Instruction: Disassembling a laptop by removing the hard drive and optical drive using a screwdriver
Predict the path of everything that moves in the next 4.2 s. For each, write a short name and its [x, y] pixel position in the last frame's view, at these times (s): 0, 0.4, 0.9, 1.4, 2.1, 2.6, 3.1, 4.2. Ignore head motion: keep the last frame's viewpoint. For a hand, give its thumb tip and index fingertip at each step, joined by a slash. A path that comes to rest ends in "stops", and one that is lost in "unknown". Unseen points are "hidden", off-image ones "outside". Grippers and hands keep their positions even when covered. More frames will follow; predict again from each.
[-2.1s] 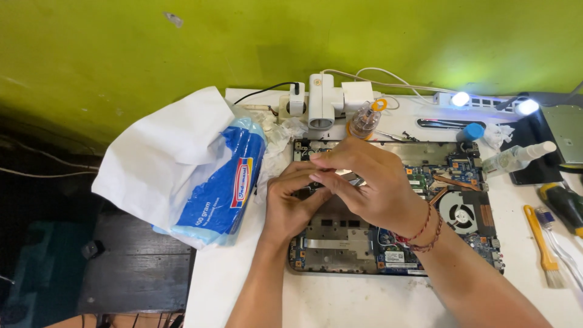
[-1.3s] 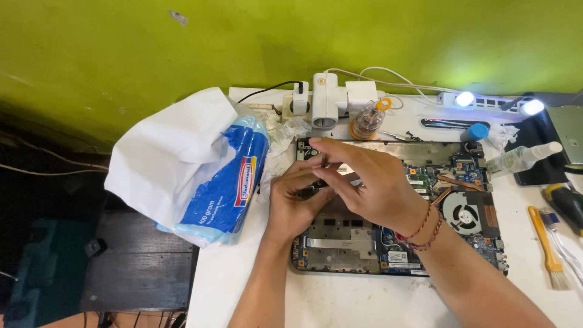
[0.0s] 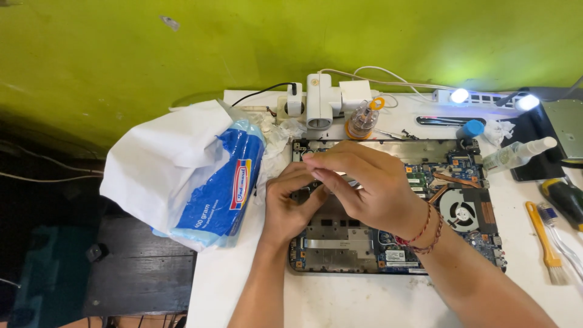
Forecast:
laptop hard drive in black bracket: [315, 186] [316, 186] [334, 183] [320, 175] [321, 182] [325, 181] [338, 184] [343, 177]
left hand: [328, 184]/[332, 176] [331, 188]/[333, 176] [338, 189]/[336, 178] [314, 177]/[313, 167] [301, 167]/[303, 157] [276, 166]/[306, 157] [337, 192]/[333, 176] [335, 187]/[330, 174]
right hand: [317, 172]/[308, 162] [314, 175]/[314, 166] [372, 120]/[369, 104] [337, 176]/[334, 157] [332, 173]/[334, 146] [335, 203]/[324, 162] [345, 201]/[335, 173] [356, 186]/[338, 169]

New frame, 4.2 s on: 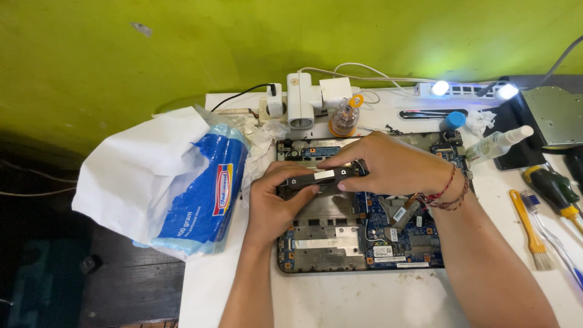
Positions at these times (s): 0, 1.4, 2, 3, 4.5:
small metal precision screwdriver: hidden [438, 167] [544, 195] [529, 195] [533, 211]
left hand: [318, 187]/[312, 173] [337, 209]/[315, 177] [376, 209]/[354, 191] [475, 213]/[471, 195] [503, 233]/[488, 226]
right hand: [338, 184]/[320, 168] [432, 137]/[421, 143] outside/[562, 180] [556, 175]/[538, 186] [568, 180]/[542, 192]

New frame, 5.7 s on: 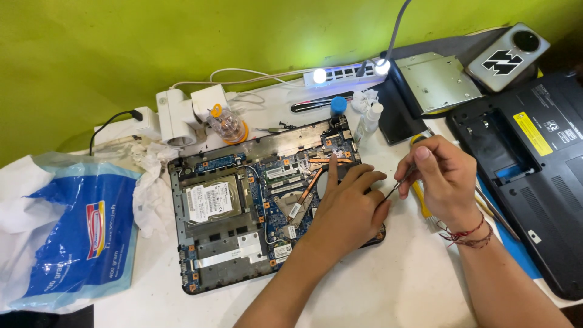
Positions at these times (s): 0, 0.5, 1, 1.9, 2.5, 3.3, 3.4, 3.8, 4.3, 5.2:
laptop hard drive in black bracket: [213, 200] [213, 200] [213, 200] [213, 200] [212, 201] [202, 205] [199, 204] [192, 199] [197, 199] [192, 204]
small metal precision screwdriver: [401, 181] [398, 184] [396, 184] [390, 177] [265, 179] [245, 163] [244, 163] [232, 178] [228, 178] [171, 196]
left hand: [388, 204]/[382, 199] [387, 203]/[381, 200] [382, 202]/[380, 198] [329, 221]/[312, 179] [209, 225]/[195, 188] [206, 227]/[180, 196] [202, 225]/[178, 198] [196, 213]/[176, 199] [195, 214]/[178, 200] [198, 210]/[190, 203]
right hand: [420, 148]/[411, 163] [416, 154]/[408, 164] [415, 154]/[407, 164] [404, 152]/[399, 164] [271, 149]/[270, 162] [254, 126]/[252, 142] [251, 127]/[249, 143] [238, 138]/[237, 154] [232, 142]/[230, 159] [169, 176]/[175, 182]

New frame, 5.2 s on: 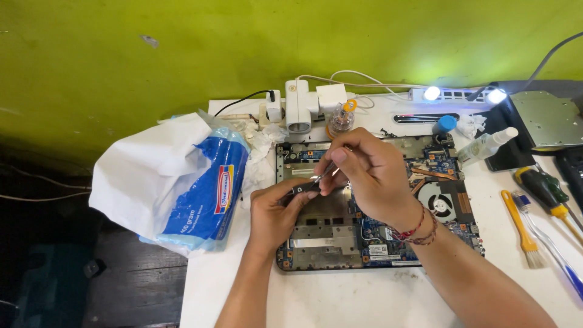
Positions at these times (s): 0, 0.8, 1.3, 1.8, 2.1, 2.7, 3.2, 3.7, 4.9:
small metal precision screwdriver: [327, 170] [304, 172] hidden hidden hidden hidden hidden hidden [318, 161]
right hand: [337, 152]/[329, 159] [300, 158]/[294, 158] [294, 166]/[286, 151] [293, 164]/[281, 158] [290, 167]/[273, 160] [291, 166]/[274, 156] [295, 170]/[280, 152] [291, 175]/[279, 162] [312, 147]/[304, 127]

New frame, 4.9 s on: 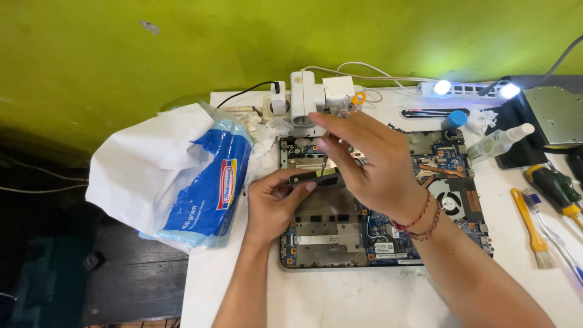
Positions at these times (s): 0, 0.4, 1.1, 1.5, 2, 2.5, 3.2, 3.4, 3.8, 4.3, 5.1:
small metal precision screwdriver: [325, 157] [339, 145] [350, 134] [404, 125] [526, 172] [510, 181] [527, 178] [518, 174] [450, 164] [399, 154] [382, 150]
left hand: [313, 185]/[311, 172] [318, 190]/[313, 173] [306, 206]/[293, 156] [343, 255]/[326, 211] [478, 244]/[473, 241] [504, 230]/[495, 227] [479, 221]/[479, 191] [467, 221]/[465, 175] [419, 199]/[418, 190] [384, 193]/[379, 177] [362, 190]/[358, 171]
right hand: [320, 143]/[312, 121] [341, 125]/[334, 107] [345, 123]/[348, 100] [385, 131]/[405, 104] [537, 153]/[535, 156] [522, 165]/[522, 168] [553, 160]/[545, 164] [541, 157]/[526, 158] [466, 144]/[457, 147] [400, 138]/[399, 139] [382, 144]/[382, 139]

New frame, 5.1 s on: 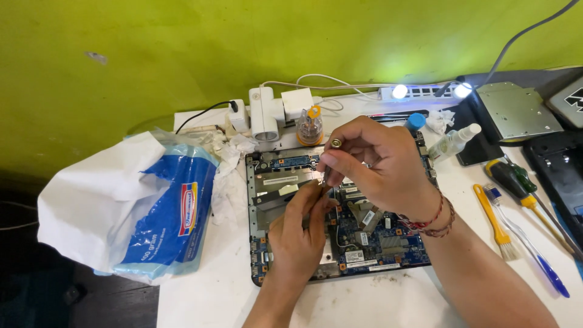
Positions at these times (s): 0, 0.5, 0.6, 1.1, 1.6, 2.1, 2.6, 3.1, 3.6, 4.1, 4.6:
small metal precision screwdriver: [329, 163] [329, 163] [330, 161] [317, 163] [315, 163] [310, 169] [305, 171] stops
left hand: [321, 201]/[315, 184] [339, 205]/[309, 173] [333, 200]/[297, 184] [313, 182]/[296, 182] stops
right hand: [327, 157]/[329, 152] [331, 151]/[329, 147] [333, 148]/[330, 142] [319, 151]/[315, 148] [316, 155]/[314, 147] [308, 163]/[300, 151] [306, 169]/[292, 152] [302, 169]/[299, 159] [305, 166]/[295, 155] [303, 168]/[297, 159] [304, 170]/[294, 161]

